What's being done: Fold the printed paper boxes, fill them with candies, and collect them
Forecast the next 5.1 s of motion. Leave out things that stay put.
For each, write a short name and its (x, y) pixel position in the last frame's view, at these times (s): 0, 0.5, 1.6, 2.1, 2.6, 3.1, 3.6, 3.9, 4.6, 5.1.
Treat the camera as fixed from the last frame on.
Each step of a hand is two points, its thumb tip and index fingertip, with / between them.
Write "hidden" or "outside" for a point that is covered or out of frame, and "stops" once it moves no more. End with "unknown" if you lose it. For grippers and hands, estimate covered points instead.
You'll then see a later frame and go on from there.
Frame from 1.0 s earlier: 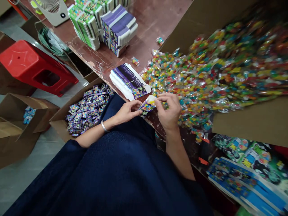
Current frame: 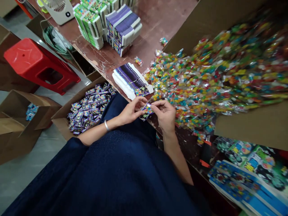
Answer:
purple printed paper box: (142, 91) (142, 91) (142, 91) (143, 109) (152, 104) (151, 109) (146, 111) (147, 111) (147, 114) (141, 125)
left hand: (149, 112)/(147, 103) (143, 111)/(146, 105) (135, 97)/(136, 88) (146, 114)/(149, 108) (155, 107)/(153, 106) (151, 110)/(153, 101) (147, 110)/(147, 100) (148, 110)/(149, 101) (150, 112)/(151, 102) (145, 120)/(147, 114)
right hand: (151, 105)/(154, 106) (150, 106)/(147, 108) (143, 92)/(147, 90) (151, 105)/(154, 106) (154, 107)/(159, 105) (155, 105)/(158, 101) (153, 104)/(155, 104) (158, 101)/(158, 103) (154, 108)/(153, 103) (151, 115)/(148, 113)

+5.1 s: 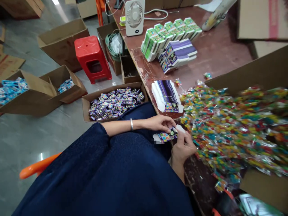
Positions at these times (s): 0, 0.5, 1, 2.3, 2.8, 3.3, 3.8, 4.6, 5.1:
purple printed paper box: (167, 136) (167, 140) (158, 135) (170, 125) (171, 125) (180, 128) (180, 130) (176, 128) (135, 102)
small clear candy packet: hidden hidden hidden (188, 136) (193, 140) (187, 127) hidden hidden hidden
left hand: (172, 134)/(175, 129) (172, 138)/(173, 131) (163, 133)/(165, 124) (167, 124)/(163, 119) (168, 129)/(172, 124) (176, 132)/(177, 128) (184, 132)/(183, 125) (177, 129)/(184, 120) (134, 106)/(137, 104)
right hand: (180, 131)/(176, 128) (179, 135)/(182, 134) (169, 129)/(173, 131) (184, 133)/(188, 135) (194, 137)/(192, 135) (189, 126)/(188, 129) (187, 129)/(186, 130) (184, 123)/(184, 127) (185, 125)/(186, 121)

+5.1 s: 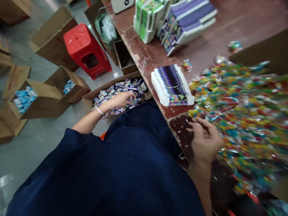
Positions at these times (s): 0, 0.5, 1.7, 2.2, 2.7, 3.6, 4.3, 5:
purple printed paper box: (178, 100) (178, 100) (187, 124) (189, 118) (184, 124) (177, 126) (167, 107) (185, 116)
left hand: (131, 104)/(135, 101) (153, 99)/(154, 95) (182, 130)/(191, 127) (191, 119)/(184, 115) (184, 126)/(189, 116) (177, 125)/(187, 116) (164, 116)/(166, 106) (183, 125)/(183, 108)

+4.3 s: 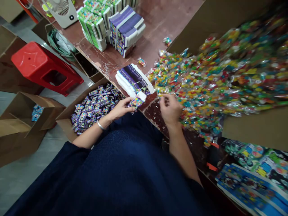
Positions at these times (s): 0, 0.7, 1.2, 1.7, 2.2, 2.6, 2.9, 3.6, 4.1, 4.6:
purple printed paper box: (136, 101) (150, 105) (151, 112) (150, 113) (94, 100) hidden hidden hidden hidden hidden
purple printed paper box: (144, 90) (144, 90) (144, 90) (144, 90) (144, 90) (143, 91) (145, 93) (151, 111) (156, 108) (148, 113)
left hand: (137, 109)/(137, 101) (151, 112)/(148, 98) (154, 114)/(148, 103) (151, 115)/(153, 103) (101, 104)/(102, 101) (139, 96)/(141, 88) (141, 98)/(142, 92) (152, 112)/(152, 112) (153, 110)/(153, 96) (150, 112)/(145, 102)
right hand: (162, 97)/(161, 96) (154, 106)/(156, 97) (156, 105)/(160, 105) (155, 104)/(156, 108) (161, 101)/(159, 99) (144, 96)/(146, 90) (149, 92)/(153, 94) (156, 111)/(160, 111) (158, 106)/(162, 100) (154, 105)/(157, 106)

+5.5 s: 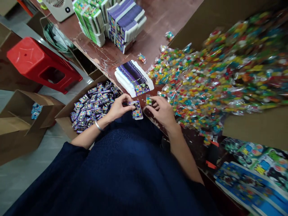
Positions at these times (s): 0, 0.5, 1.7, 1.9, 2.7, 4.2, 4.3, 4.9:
purple printed paper box: (136, 110) (136, 101) (149, 106) (149, 106) (147, 108) hidden hidden hidden
purple printed paper box: (142, 88) (142, 88) (142, 88) (142, 88) (142, 88) (142, 87) (143, 87) (151, 106)
small clear candy packet: (149, 101) (159, 98) (153, 102) hidden hidden hidden hidden hidden
left hand: (136, 108)/(130, 103) (135, 109)/(135, 101) (147, 112)/(148, 105) (147, 111)/(149, 100) (149, 111)/(144, 100) (139, 92)/(138, 80) (139, 93)/(138, 81) (150, 109)/(155, 104)
right hand: (147, 107)/(147, 101) (163, 96)/(161, 98) (156, 103)/(153, 102) (154, 104)/(151, 104) (149, 103)/(153, 103) (148, 89)/(150, 84) (150, 87)/(151, 84) (160, 103)/(161, 95)

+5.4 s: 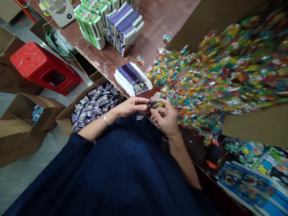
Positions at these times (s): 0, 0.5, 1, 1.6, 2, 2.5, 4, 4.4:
purple printed paper box: (151, 107) (151, 103) (148, 110) (145, 111) (143, 114) (134, 96) (150, 110) (149, 109)
left hand: (150, 108)/(154, 108) (152, 102)/(149, 99) (151, 109)/(149, 102) (147, 110)/(148, 98) (146, 109)/(146, 105) (132, 105)/(133, 93) (152, 111)/(146, 100) (150, 112)/(151, 98)
right hand: (150, 110)/(152, 102) (154, 104)/(154, 104) (155, 103)/(155, 104) (152, 100)/(154, 103) (151, 106)/(151, 106) (158, 103)/(159, 98) (154, 101)/(157, 100) (153, 101)/(155, 103)

